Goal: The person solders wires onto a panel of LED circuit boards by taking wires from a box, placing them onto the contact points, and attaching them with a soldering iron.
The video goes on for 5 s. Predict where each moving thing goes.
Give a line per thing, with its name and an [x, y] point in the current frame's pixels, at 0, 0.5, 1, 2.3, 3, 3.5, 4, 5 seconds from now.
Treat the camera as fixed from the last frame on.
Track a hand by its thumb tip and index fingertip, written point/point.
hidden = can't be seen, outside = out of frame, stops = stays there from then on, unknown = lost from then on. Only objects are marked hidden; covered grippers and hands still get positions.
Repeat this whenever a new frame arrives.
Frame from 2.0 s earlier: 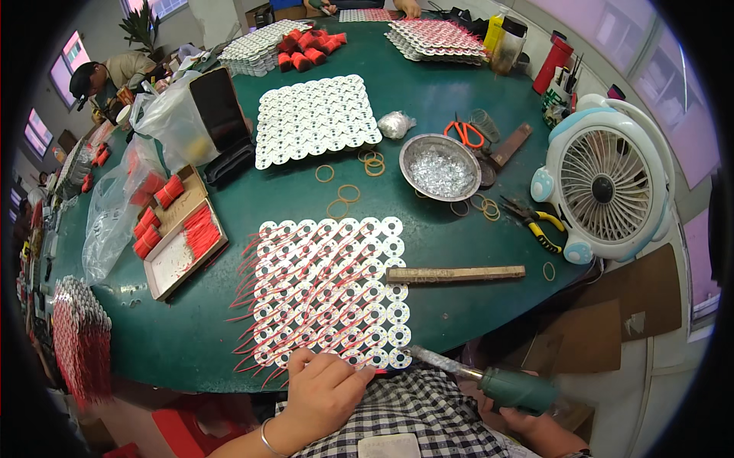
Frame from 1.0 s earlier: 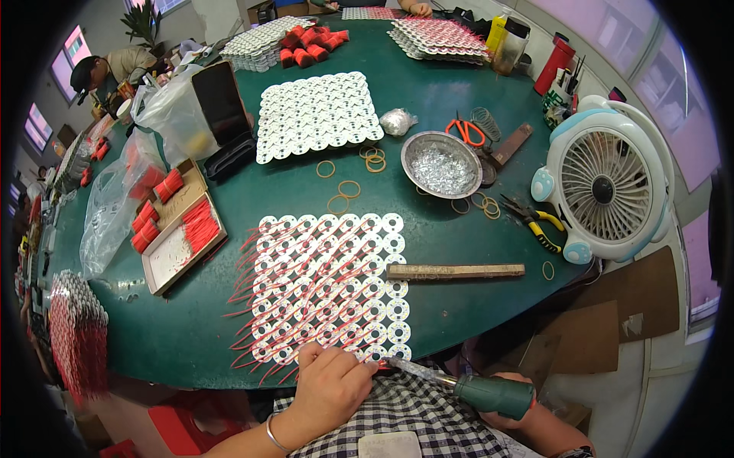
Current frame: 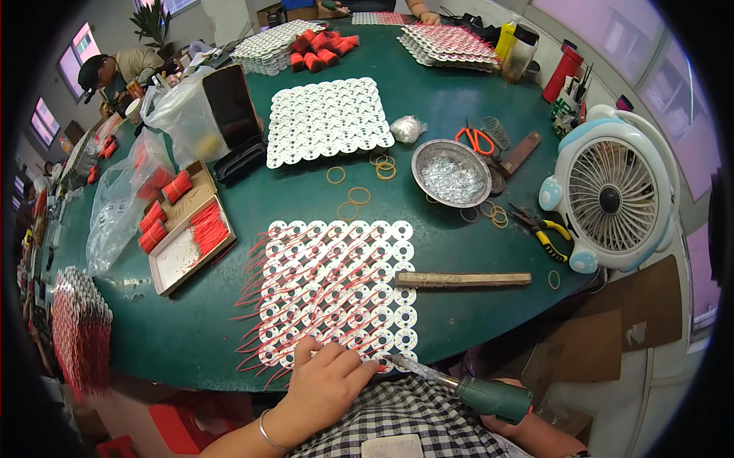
green soldering gun: [477, 393] [503, 373] [475, 347] [518, 287] [481, 284] [476, 280] [497, 283] [500, 289]
small bunch of red wires: [380, 368] [381, 367] [400, 344] [392, 250] [394, 248] [395, 247] [400, 248] [398, 252]
left hand: [363, 374]/[371, 368] [363, 375]/[372, 368] [390, 349]/[395, 348] [378, 255]/[386, 248] [378, 260]/[389, 248] [380, 258]/[390, 249] [387, 259]/[395, 253] [391, 264]/[393, 257]
right hand: [475, 409]/[468, 400] [488, 402]/[487, 377] [462, 381]/[442, 337] [517, 304]/[529, 269] [493, 311]/[488, 292] [491, 310]/[487, 287] [507, 308]/[497, 287] [497, 315]/[494, 296]

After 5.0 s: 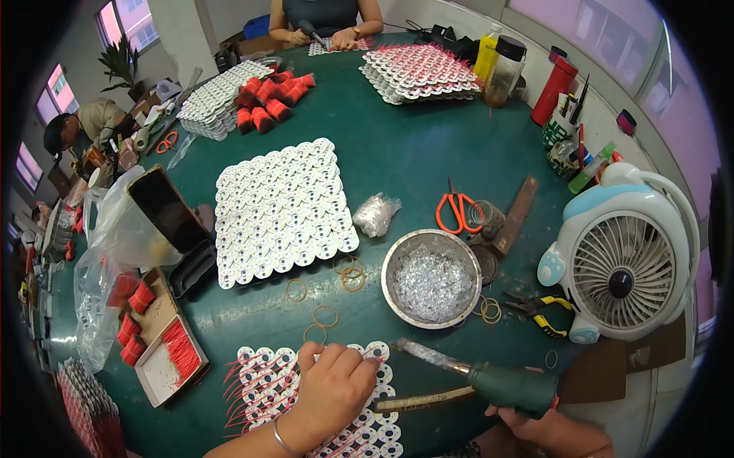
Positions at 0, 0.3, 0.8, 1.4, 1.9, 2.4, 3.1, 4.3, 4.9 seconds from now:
green soldering gun: [492, 382] [484, 391] [472, 397] [493, 397] [480, 403] [476, 408] [516, 397] [474, 436] [469, 437]
wooden stick: [447, 395] [447, 395] [447, 395] [447, 395] [447, 395] [447, 395] [455, 392] [443, 364] [443, 364]
small bunch of red wires: [378, 361] [376, 373] [375, 374] [379, 378] [382, 379] [380, 376] hidden hidden hidden
left hand: [372, 372]/[374, 369] [362, 388]/[372, 381] [364, 390]/[372, 382] [368, 391]/[376, 380] [369, 392]/[379, 384] [369, 393]/[379, 383] [383, 420]/[390, 415] [370, 405]/[372, 404] [372, 405]/[374, 402]
right hand: [488, 409]/[485, 391] [493, 417]/[490, 392] [480, 423]/[478, 402] [495, 424]/[489, 405] [485, 428]/[484, 413] [485, 435]/[484, 417] [519, 429]/[501, 394] [457, 447]/[455, 429] [458, 452]/[453, 433]

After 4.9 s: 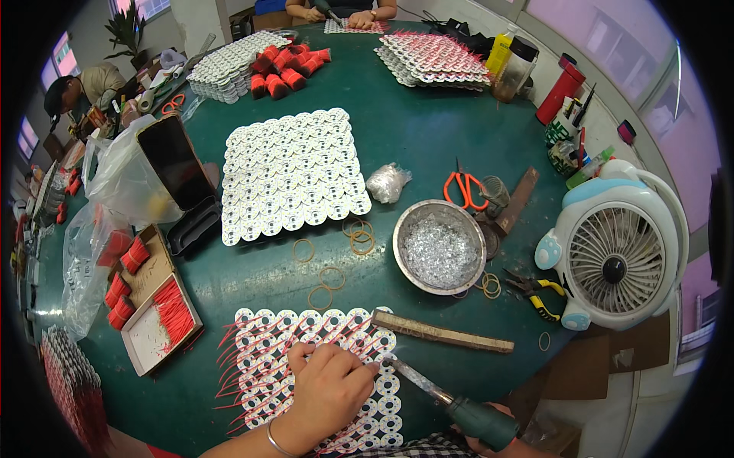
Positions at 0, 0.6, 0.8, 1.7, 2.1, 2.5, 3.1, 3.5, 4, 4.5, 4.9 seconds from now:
green soldering gun: [464, 413] [504, 374] [505, 376] [508, 381] [494, 387] [490, 391] [434, 397] [434, 400] [514, 388] [479, 420] [471, 417]
small bunch of red wires: hidden hidden hidden [173, 287] [144, 298] [135, 308] [393, 418] [402, 408] [361, 396] [386, 377] [386, 373]
left hand: [369, 378]/[371, 374] [182, 311]/[179, 297] [179, 307]/[176, 294] [170, 294]/[167, 284] [140, 296]/[139, 284] [133, 309]/[138, 305] [394, 424]/[405, 421] [403, 415]/[410, 410] [350, 400]/[365, 393] [372, 387]/[379, 381] [374, 384]/[381, 380]
right hand: [454, 429]/[449, 409] [487, 411]/[468, 387] [484, 412]/[473, 387] [504, 413]/[492, 381] [492, 417]/[489, 381] [484, 422]/[482, 383] [454, 430]/[421, 389] [454, 428]/[428, 392] [518, 415]/[498, 380] [470, 438]/[469, 414] [468, 445]/[469, 422]

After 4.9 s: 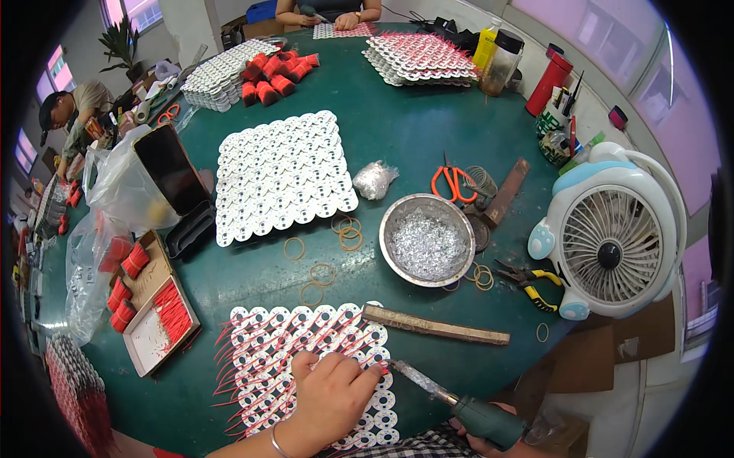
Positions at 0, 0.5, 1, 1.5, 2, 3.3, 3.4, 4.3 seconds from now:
green soldering gun: [470, 412] [464, 412] [494, 407] [468, 417] [475, 421] [488, 420] [489, 420] [469, 429]
small bunch of red wires: [382, 368] [382, 366] [380, 379] [376, 385] [376, 383] [382, 389] [379, 394] [380, 399]
left hand: [370, 379]/[377, 374] [371, 377]/[378, 373] [366, 386]/[373, 379] [363, 392]/[370, 387] [364, 393]/[369, 386] [370, 398]/[372, 393] [367, 401]/[371, 394] [370, 405]/[374, 401]
right hand: [468, 440]/[469, 417] [455, 432]/[461, 405] [479, 429]/[486, 396] [453, 432]/[454, 407] [487, 419]/[460, 411] [477, 450]/[474, 418] [479, 442]/[475, 420] [459, 443]/[458, 430]

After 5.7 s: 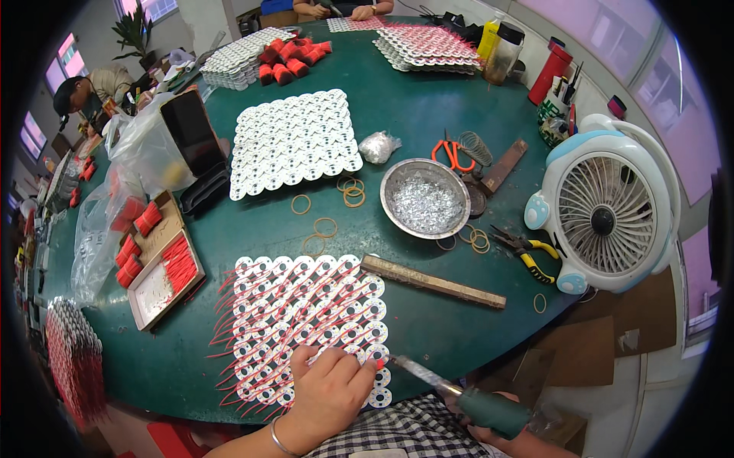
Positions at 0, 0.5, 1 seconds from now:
left hand: [368, 372]/[370, 369] [361, 385]/[364, 383] [364, 385]/[369, 385]

